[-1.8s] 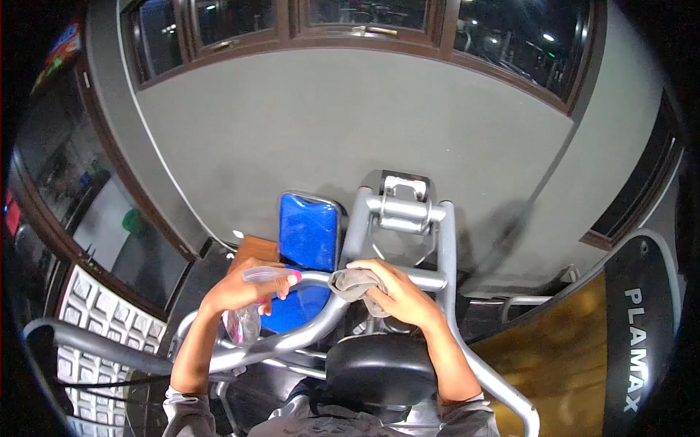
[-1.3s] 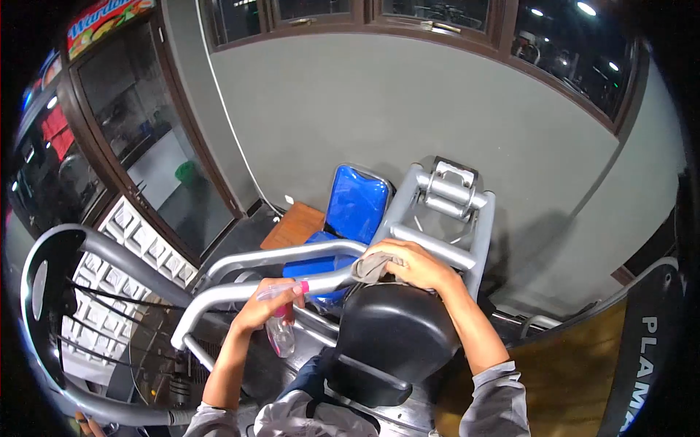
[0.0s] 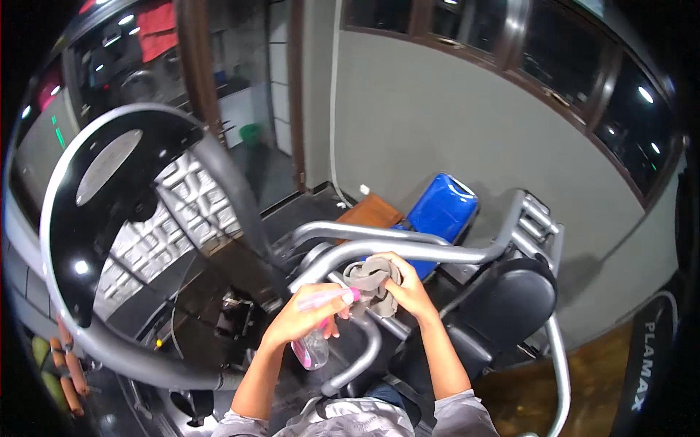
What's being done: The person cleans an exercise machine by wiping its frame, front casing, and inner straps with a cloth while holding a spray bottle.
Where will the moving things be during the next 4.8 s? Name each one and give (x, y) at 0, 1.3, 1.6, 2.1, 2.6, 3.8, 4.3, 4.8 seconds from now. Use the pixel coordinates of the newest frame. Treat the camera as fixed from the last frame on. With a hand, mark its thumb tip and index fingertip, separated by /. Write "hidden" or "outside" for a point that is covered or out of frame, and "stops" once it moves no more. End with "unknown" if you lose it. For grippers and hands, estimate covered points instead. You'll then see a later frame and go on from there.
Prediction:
clear spray bottle with pink nozzle: (313, 332) (260, 430) outside outside (249, 427) (249, 433) outside outside
grey cleaning cloth: (373, 284) (282, 361) (282, 364) (275, 392) (299, 411) (272, 397) (261, 390) (249, 389)
left hand: (348, 297)/(349, 307) (254, 405)/(256, 409) (251, 419)/(252, 422) (241, 421)/(240, 423) (245, 408)/(246, 411) (243, 418)/(247, 422) (235, 424)/(239, 428) (246, 427)/(250, 430)
right hand: (376, 279)/(372, 257) (274, 347)/(271, 343) (273, 350)/(268, 342) (266, 380)/(273, 369) (299, 395)/(297, 393) (266, 383)/(266, 380) (253, 377)/(256, 373) (244, 384)/(247, 375)

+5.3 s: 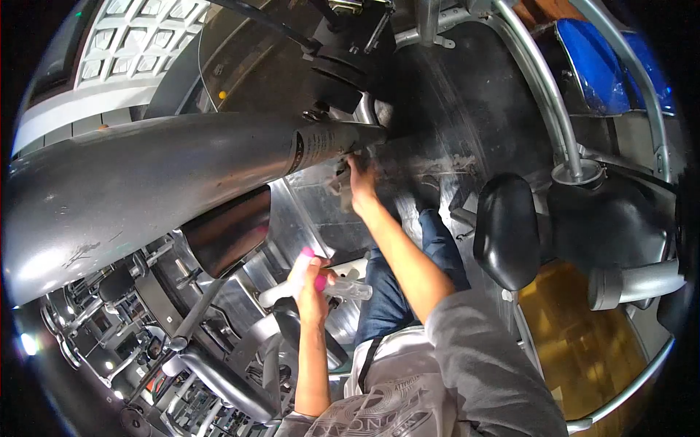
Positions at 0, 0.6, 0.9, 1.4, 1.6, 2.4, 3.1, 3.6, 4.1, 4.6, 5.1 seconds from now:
clear spray bottle with pink nozzle: (332, 282) (313, 286) (288, 285) (279, 285) (279, 286) (276, 274) (274, 281) (259, 298) (253, 294) (258, 290) (258, 287)
grey cleaning cloth: (345, 177) (336, 173) (332, 177) (350, 162) (359, 136) (340, 161) (310, 190) (346, 170) (336, 152) (328, 150) (349, 129)
left hand: (314, 257)/(322, 258) (294, 264)/(302, 266) (285, 285)/(289, 267) (279, 284)/(264, 267) (275, 290)/(265, 266) (263, 272)/(258, 257) (269, 272)/(262, 260) (264, 276)/(254, 266) (254, 271)/(251, 268) (251, 267)/(255, 257) (249, 265)/(253, 258)
right hand: (345, 153)/(356, 153) (351, 148)/(336, 145) (342, 150)/(335, 150) (352, 138)/(357, 133) (351, 132)/(358, 121) (340, 144)/(361, 133) (320, 159)/(300, 157) (340, 140)/(350, 140) (326, 155)/(336, 129) (320, 121)/(325, 110) (334, 132)/(351, 113)

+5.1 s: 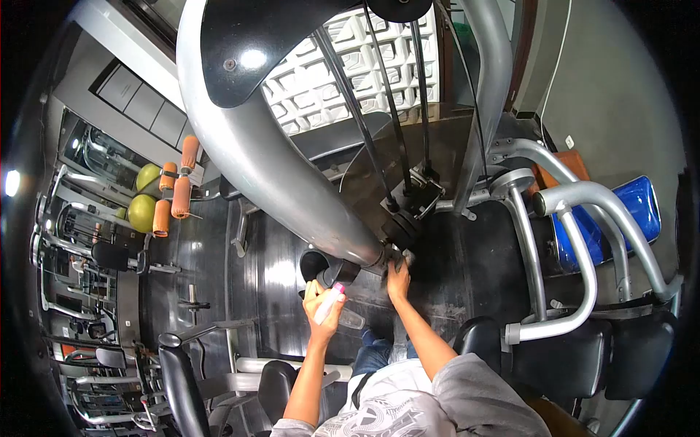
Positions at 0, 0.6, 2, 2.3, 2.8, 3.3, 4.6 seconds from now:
grey cleaning cloth: (396, 259) (367, 295) (386, 270) (390, 256) (387, 243) (383, 234) (368, 256)
left hand: (345, 294)/(340, 295) (341, 304)/(340, 300) (340, 299)/(341, 297) (348, 296)/(345, 290) (344, 288)/(347, 284) (342, 287)/(348, 283) (332, 292)/(342, 290)
right hand: (389, 257)/(399, 250) (374, 268)/(361, 271) (387, 257)/(396, 251) (383, 243)/(387, 235) (383, 236)/(380, 227) (375, 230)/(372, 221) (356, 261)/(359, 247)

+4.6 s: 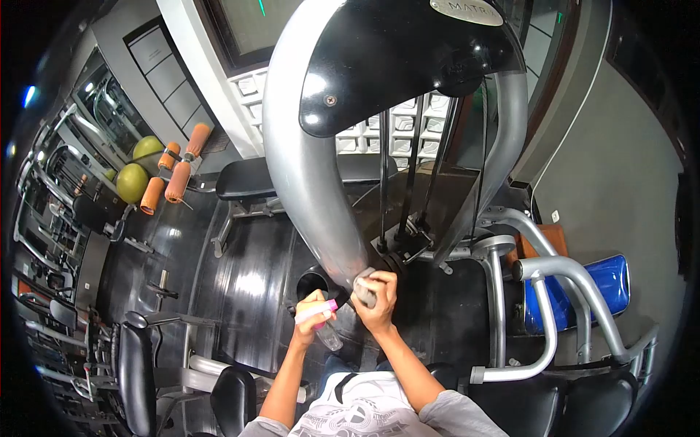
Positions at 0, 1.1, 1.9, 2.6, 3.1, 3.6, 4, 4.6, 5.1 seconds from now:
clear spray bottle with pink nozzle: (322, 324) (314, 325) (303, 319) (314, 309) (313, 308) (294, 294) (282, 284) (269, 280) (260, 281)
grey cleaning cloth: (364, 287) (345, 294) (366, 256) (372, 226) (378, 250) (376, 256) (354, 224) (336, 241) (340, 281)
left hand: (327, 313)/(333, 313) (317, 311)/(328, 315) (303, 293)/(322, 299) (304, 297)/(319, 291) (303, 285)/(316, 279) (295, 277)/(307, 276) (294, 265)/(301, 269) (280, 261)/(292, 269) (269, 263)/(282, 272)
right hand: (351, 290)/(360, 278) (344, 295)/(341, 280) (357, 250)/(365, 237) (363, 221)/(361, 207) (369, 245)/(366, 234) (364, 250)/(370, 239) (339, 221)/(345, 203) (328, 240)/(328, 219) (337, 277)/(332, 263)

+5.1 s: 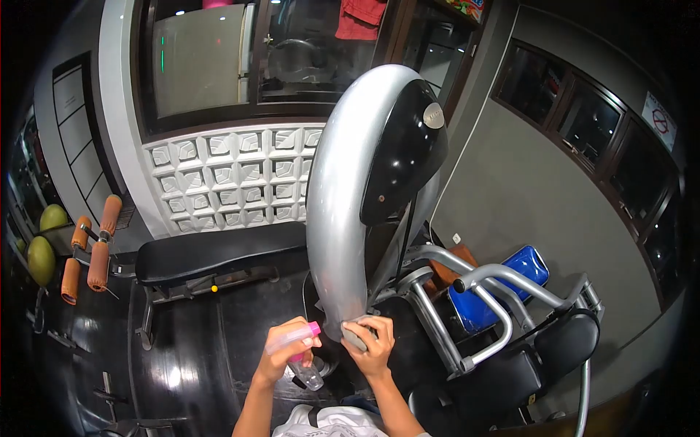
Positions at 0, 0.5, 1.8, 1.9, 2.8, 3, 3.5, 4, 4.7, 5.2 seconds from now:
clear spray bottle with pink nozzle: (300, 359) (296, 353) (324, 322) (323, 320) (286, 329) (292, 325) (304, 309) (330, 287) stops
grey cleaning cloth: (353, 336) (360, 280) (377, 280) (376, 279) (346, 185) (334, 243) (374, 176) (396, 179) (380, 224) (390, 175)
left hand: (307, 339)/(315, 344) (302, 329)/(312, 329) (326, 298)/(333, 301) (322, 297)/(330, 295) (288, 308)/(306, 305) (306, 295)/(315, 299) (329, 276)/(328, 280) (343, 233)/(357, 251) (331, 231)/(352, 240) (329, 227)/(351, 237)
right hand: (344, 336)/(346, 324) (347, 275)/(353, 258) (360, 275)/(365, 262) (358, 274)/(364, 256) (343, 188)/(342, 165) (339, 252)/(326, 235) (374, 184)/(369, 166) (388, 187)/(391, 167) (381, 229)/(375, 216) (383, 180)/(381, 158)

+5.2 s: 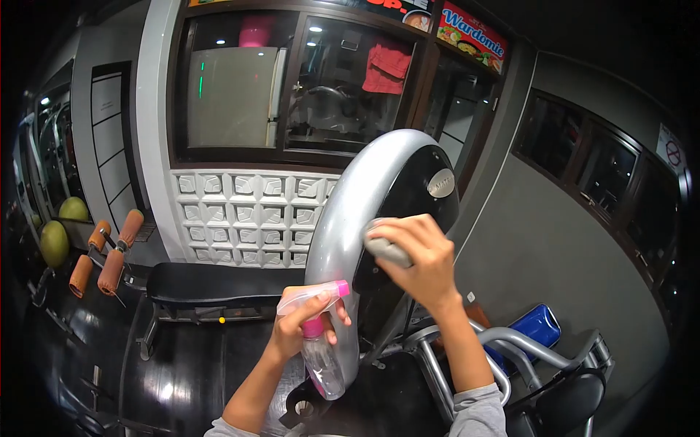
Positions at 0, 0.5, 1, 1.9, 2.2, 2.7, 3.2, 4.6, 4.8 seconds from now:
clear spray bottle with pink nozzle: (317, 342) (320, 343) (342, 327) (352, 331) (356, 331) (380, 302) (373, 272) (345, 283) (341, 283)
grey cleaning cloth: (386, 247) (377, 205) (391, 189) (412, 250) (389, 280) (416, 257) (439, 229) (404, 230) (431, 191)
left hand: (323, 291)/(345, 301) (325, 292)/(346, 301) (338, 273)/(359, 285) (342, 284)/(353, 292) (350, 283)/(358, 292) (396, 244)/(385, 259) (374, 198)/(375, 226) (336, 208)/(360, 238) (333, 208)/(359, 237)
right hand: (380, 250)/(378, 231) (377, 209)/(367, 192) (393, 194)/(384, 178) (408, 250)/(411, 243) (389, 287)/(383, 283) (415, 256)/(414, 246) (432, 233)/(437, 217) (397, 232)/(398, 216) (417, 198)/(419, 181)

